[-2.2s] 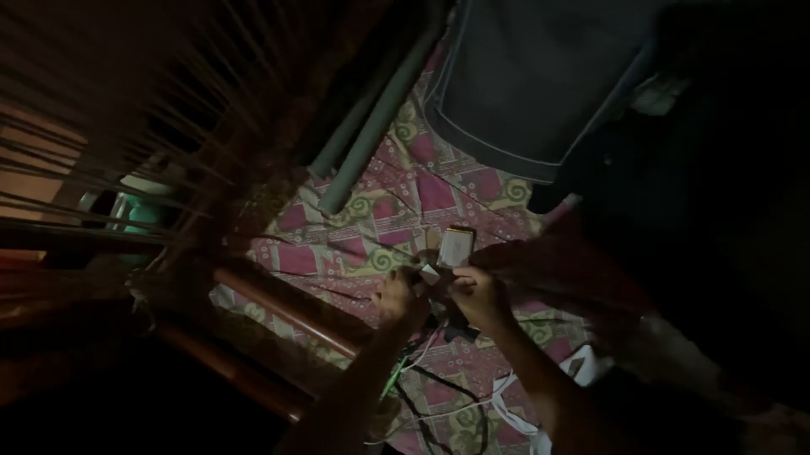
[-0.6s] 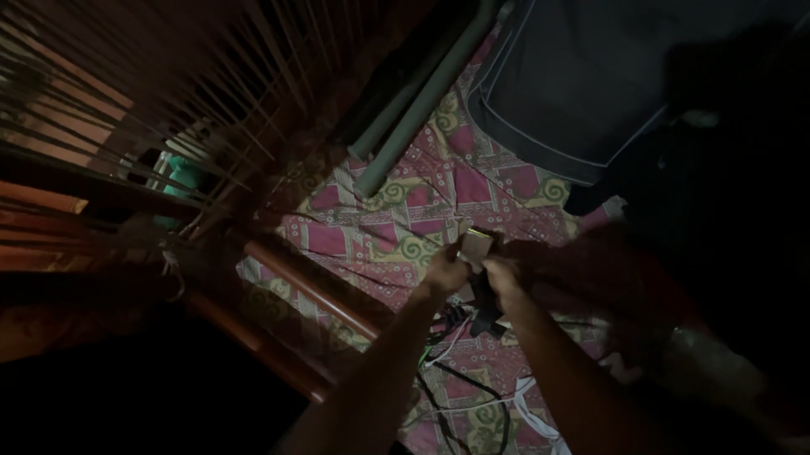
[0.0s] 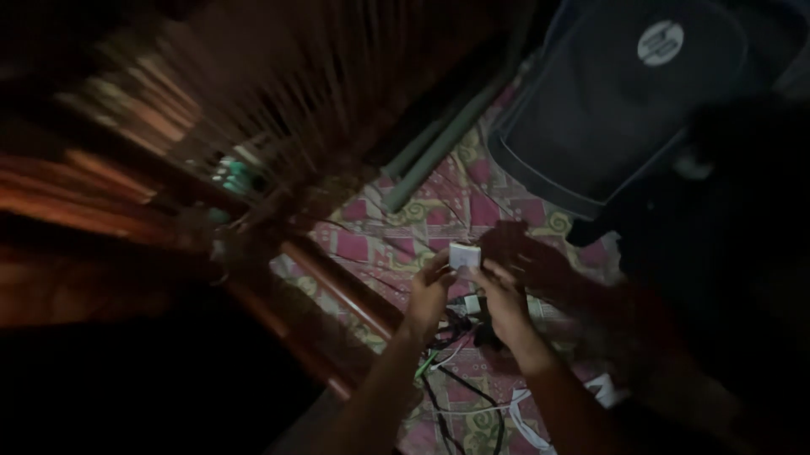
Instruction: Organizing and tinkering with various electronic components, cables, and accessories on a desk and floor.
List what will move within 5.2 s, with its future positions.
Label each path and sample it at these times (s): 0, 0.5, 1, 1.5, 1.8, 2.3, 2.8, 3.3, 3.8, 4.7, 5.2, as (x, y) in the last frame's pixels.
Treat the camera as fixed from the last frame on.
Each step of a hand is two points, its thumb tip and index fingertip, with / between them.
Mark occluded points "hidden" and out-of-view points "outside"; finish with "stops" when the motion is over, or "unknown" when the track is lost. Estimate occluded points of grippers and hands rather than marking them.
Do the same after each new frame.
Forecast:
silver rectangular power bank: (464, 258) (338, 371) outside hidden outside outside outside outside outside outside outside
left hand: (451, 274)/(452, 251) (293, 419)/(295, 362) unknown
right hand: (475, 269)/(478, 263) (359, 370)/(388, 345) outside unknown

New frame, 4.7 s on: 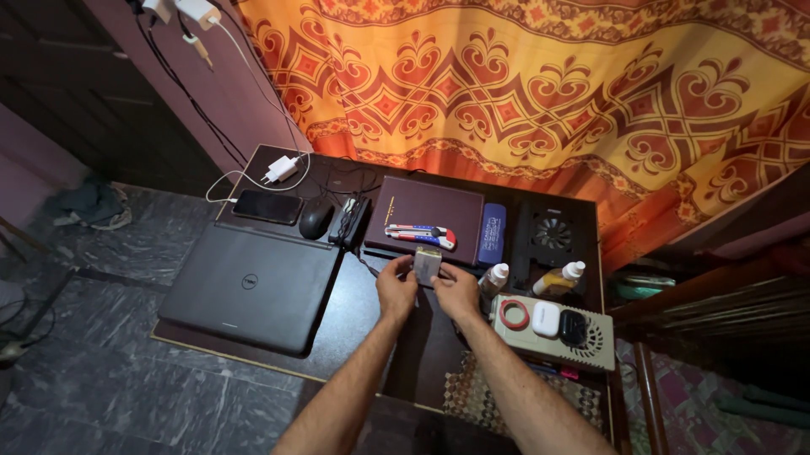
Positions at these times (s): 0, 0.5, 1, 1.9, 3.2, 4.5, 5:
silver rectangular power bank: (427, 265) (418, 280) stops
black power adapter: hidden hidden hidden outside outside outside (559, 418)
left hand: (412, 270)/(409, 257) (426, 283)/(426, 266) (503, 342)/(516, 321) outside outside outside (510, 396)/(515, 382)
right hand: (433, 278)/(438, 264) (452, 288)/(457, 270) (547, 349)/(550, 333) outside outside outside (574, 406)/(561, 386)

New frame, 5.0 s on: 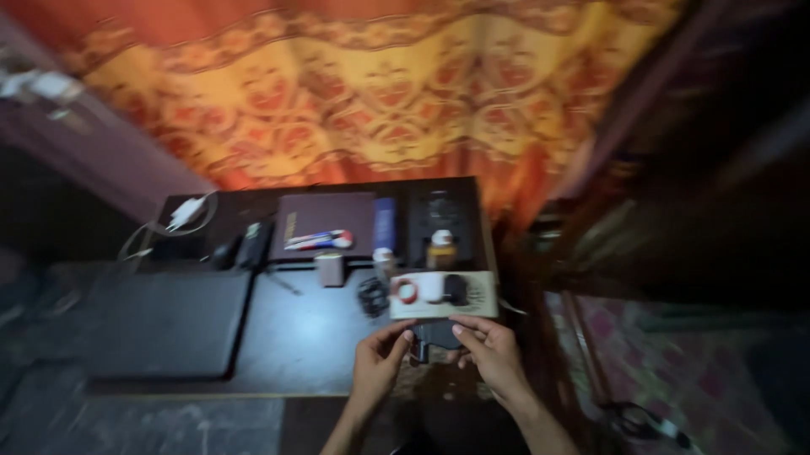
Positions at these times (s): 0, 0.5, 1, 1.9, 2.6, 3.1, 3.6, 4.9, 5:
black power adapter: (437, 336) (350, 305) (366, 280) (387, 293) stops
white plug adapter: outside outside outside outside outside outside outside (681, 423) (670, 409)
left hand: (410, 334)/(415, 324) (334, 312)/(339, 308) (366, 305)/(369, 298) (569, 396)/(575, 373) outside outside/(701, 452) outside/(721, 446) (696, 445)/(708, 409) (688, 437)/(682, 395)
right hand: (458, 328)/(451, 318) (364, 305)/(371, 287) (378, 297)/(384, 281) (609, 410)/(632, 396) outside outside outside (707, 437)/(716, 427) (699, 426)/(707, 412)

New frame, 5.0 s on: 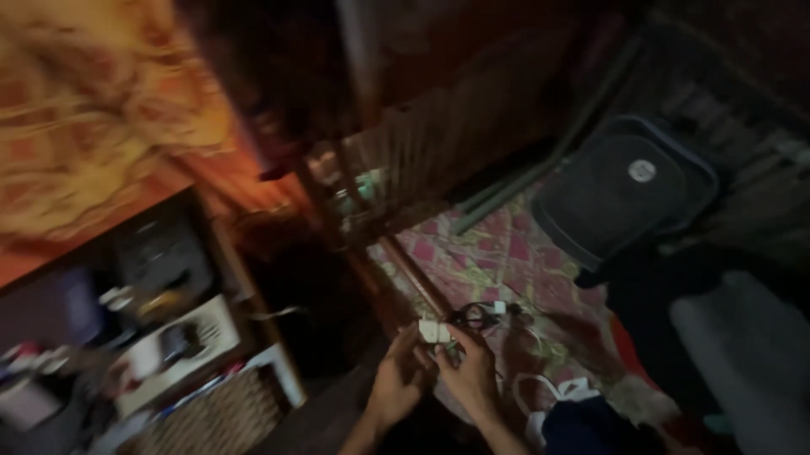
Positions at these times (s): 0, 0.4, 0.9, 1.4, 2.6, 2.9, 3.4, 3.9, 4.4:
white plug adapter: (434, 331) (287, 377) outside outside outside outside outside outside outside
left hand: (423, 368)/(414, 326) (264, 436)/(260, 385) outside outside outside outside outside outside outside
right hand: (439, 346)/(447, 325) (296, 396)/(307, 361) outside outside outside outside outside outside outside

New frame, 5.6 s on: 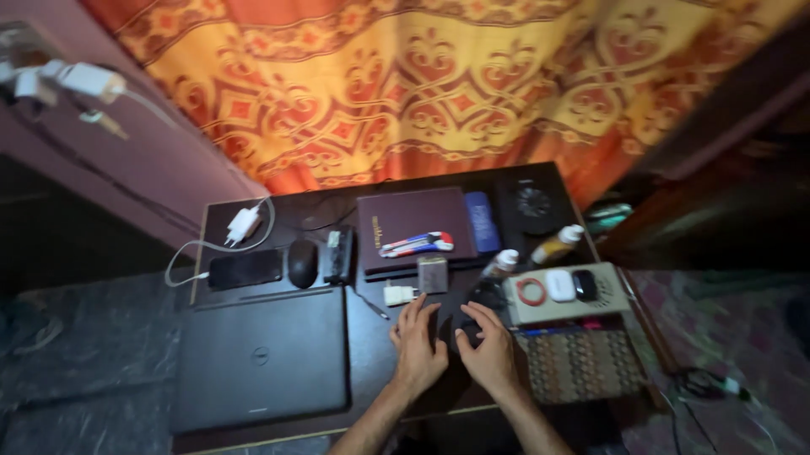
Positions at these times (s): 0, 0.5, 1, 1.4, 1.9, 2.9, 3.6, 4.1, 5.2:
thin white cable: hidden hidden hidden (691, 440) (691, 440) (691, 440) (786, 430) outside (509, 316)
left hand: (436, 342)/(435, 307) (508, 399)/(511, 359) outside/(669, 450) outside/(707, 448) (690, 446)/(692, 419) (661, 440)/(668, 427) (777, 425)/(783, 384) (795, 395)/(793, 402) (460, 396)/(470, 393)
right hand: (460, 330)/(464, 304) (547, 393)/(559, 367) outside outside outside (722, 439)/(715, 430) (799, 408)/(796, 423) outside (599, 383)/(586, 388)

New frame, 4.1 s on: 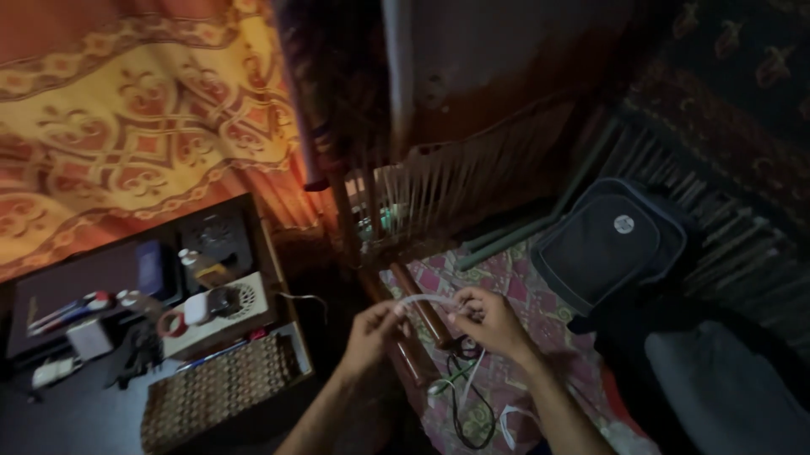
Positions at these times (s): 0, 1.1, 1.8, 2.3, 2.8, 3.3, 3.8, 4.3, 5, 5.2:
thin white cable: (428, 298) (64, 305) outside (8, 367) (40, 335) (40, 336) outside (40, 319) (7, 320) (1, 318)
left hand: (405, 313)/(413, 320) (6, 412)/(10, 403) outside (17, 389)/(40, 378) outside/(24, 376) outside/(17, 362) outside (6, 359)/(26, 351) outside outside
right hand: (454, 315)/(455, 306) (151, 348)/(151, 359) (7, 349)/(12, 364) (11, 353)/(20, 367) (71, 318)/(68, 327) (52, 321)/(60, 325) outside/(10, 334) (30, 303)/(46, 306) (11, 311)/(23, 317) (22, 310)/(31, 314)

